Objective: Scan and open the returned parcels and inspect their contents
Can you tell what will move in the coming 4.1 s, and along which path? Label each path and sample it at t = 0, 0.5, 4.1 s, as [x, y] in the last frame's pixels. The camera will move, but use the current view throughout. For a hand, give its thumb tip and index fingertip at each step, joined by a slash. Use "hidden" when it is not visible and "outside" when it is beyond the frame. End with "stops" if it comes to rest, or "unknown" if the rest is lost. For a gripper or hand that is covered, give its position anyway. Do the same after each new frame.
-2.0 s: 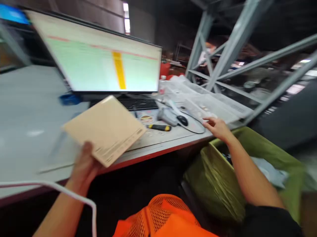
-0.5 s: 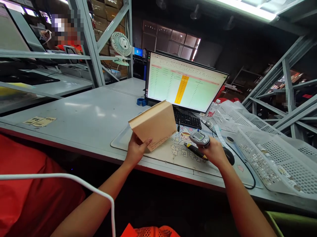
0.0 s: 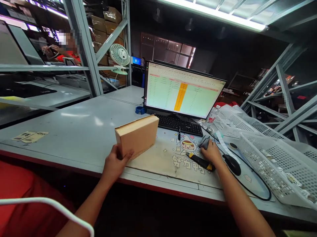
grey barcode scanner: [205, 142] [209, 149] [206, 145]
left hand: [133, 150]/[124, 147] [136, 152]/[124, 149] [126, 128]/[127, 130]
right hand: [202, 145]/[209, 136] [182, 129]/[187, 127] [207, 152]/[212, 147]

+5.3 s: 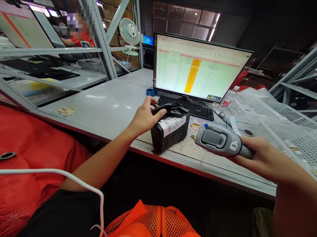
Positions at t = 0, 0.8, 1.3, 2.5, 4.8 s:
grey barcode scanner: [223, 142] [242, 145] [243, 138] hidden hidden
black plastic mailer bag: [170, 128] [179, 137] [175, 135] [153, 133] [162, 135]
black and yellow utility knife: [203, 142] [203, 142] [203, 142] [203, 142] [152, 117]
left hand: [164, 111]/[157, 105] [177, 118]/[170, 130] [169, 118]/[166, 128] [141, 125]/[138, 122] [156, 144]/[158, 145]
right hand: [227, 155]/[225, 152] [249, 167]/[242, 160] [247, 158]/[244, 154] [201, 116]/[199, 114] [157, 114]/[156, 115]

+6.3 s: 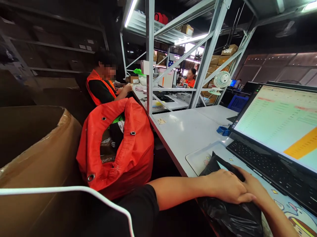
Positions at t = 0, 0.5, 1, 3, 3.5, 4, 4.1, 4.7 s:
black plastic mailer bag: [230, 201] [226, 196] [221, 193] hidden hidden hidden hidden hidden
light blue product box: hidden [235, 192] [229, 191] [212, 230] [225, 210] [252, 172] [251, 176] [260, 197]
left hand: [258, 205]/[242, 196] [222, 221]/[204, 209] [202, 185]/[200, 182] [168, 206]/[192, 200] [186, 194]/[203, 192] [234, 172]/[231, 166] [235, 172]/[231, 167] [242, 188]/[235, 183]

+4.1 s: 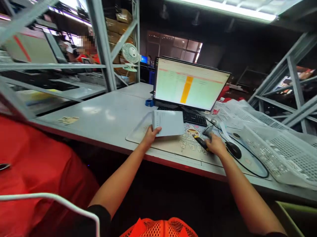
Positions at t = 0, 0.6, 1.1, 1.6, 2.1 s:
grey barcode scanner: [209, 132] [209, 132] [189, 149] [208, 129] [212, 135]
light blue product box: [168, 123] [175, 131] [175, 130] [174, 131] [173, 133]
left hand: [161, 126]/[158, 125] [166, 132]/[164, 133] [167, 134]/[164, 134] [168, 136]/[163, 133] [165, 135]/[161, 133]
right hand: [208, 139]/[211, 134] [209, 138]/[214, 136] [199, 157]/[193, 154] [208, 135]/[212, 133] [190, 123]/[193, 118]

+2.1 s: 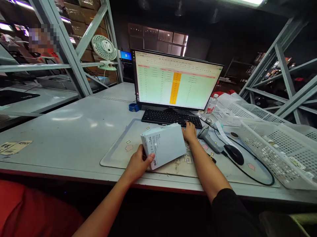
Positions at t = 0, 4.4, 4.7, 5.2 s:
taped brown cardboard parcel: hidden [104, 147] [153, 136] [161, 139]
left hand: [153, 152]/[149, 147] [43, 154]/[67, 134] [139, 133]/[127, 115] [163, 159]/[134, 133]
right hand: [183, 127]/[186, 121] [204, 158]/[203, 158] [210, 141]/[214, 136] [207, 144]/[209, 141]

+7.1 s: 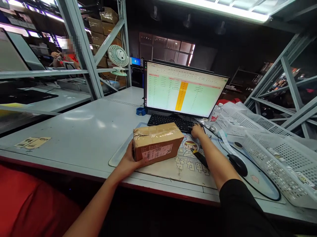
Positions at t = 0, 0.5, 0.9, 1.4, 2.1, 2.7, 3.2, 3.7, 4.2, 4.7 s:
taped brown cardboard parcel: [158, 143] [161, 148] [162, 151] [161, 152] [160, 155] [162, 183] [148, 181] [132, 173] [141, 162] [152, 183]
black and yellow utility knife: [200, 157] [200, 151] [207, 159] [214, 171] [223, 192] [192, 193] [220, 225] [204, 177] [199, 161] [217, 198]
left hand: [149, 158]/[138, 137] [149, 167]/[145, 143] [149, 170]/[144, 145] unknown
right hand: [193, 131]/[191, 129] [201, 155]/[198, 149] [193, 143]/[194, 149] [196, 152]/[193, 154] [207, 174]/[203, 158] [193, 190]/[189, 160] [208, 207]/[194, 178] [175, 165]/[156, 155] [197, 161]/[193, 151] [158, 191]/[152, 180]

